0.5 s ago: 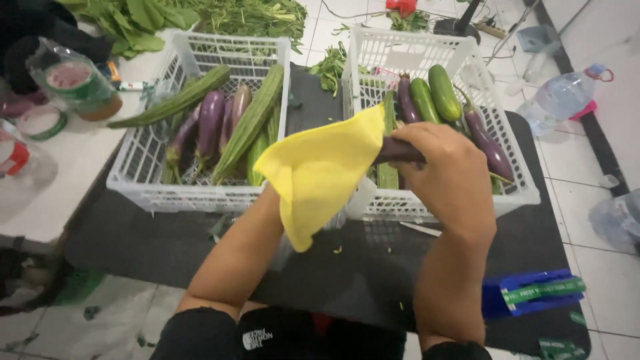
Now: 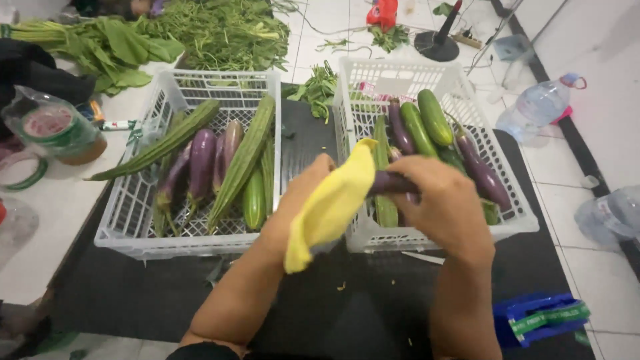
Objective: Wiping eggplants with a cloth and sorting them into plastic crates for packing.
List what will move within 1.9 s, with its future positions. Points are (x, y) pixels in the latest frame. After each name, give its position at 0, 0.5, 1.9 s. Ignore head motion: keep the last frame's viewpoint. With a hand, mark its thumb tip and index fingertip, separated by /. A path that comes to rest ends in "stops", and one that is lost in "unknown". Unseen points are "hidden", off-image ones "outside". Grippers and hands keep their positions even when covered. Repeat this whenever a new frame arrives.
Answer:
yellow cloth: (332, 203) (336, 207) (410, 230)
purple eggplant: (388, 183) (388, 166) (402, 169)
left hand: (346, 198)/(338, 168) (365, 184)/(369, 165) (415, 204)/(413, 159)
right hand: (392, 197)/(386, 171) (389, 156)/(388, 159) (425, 177)/(403, 152)

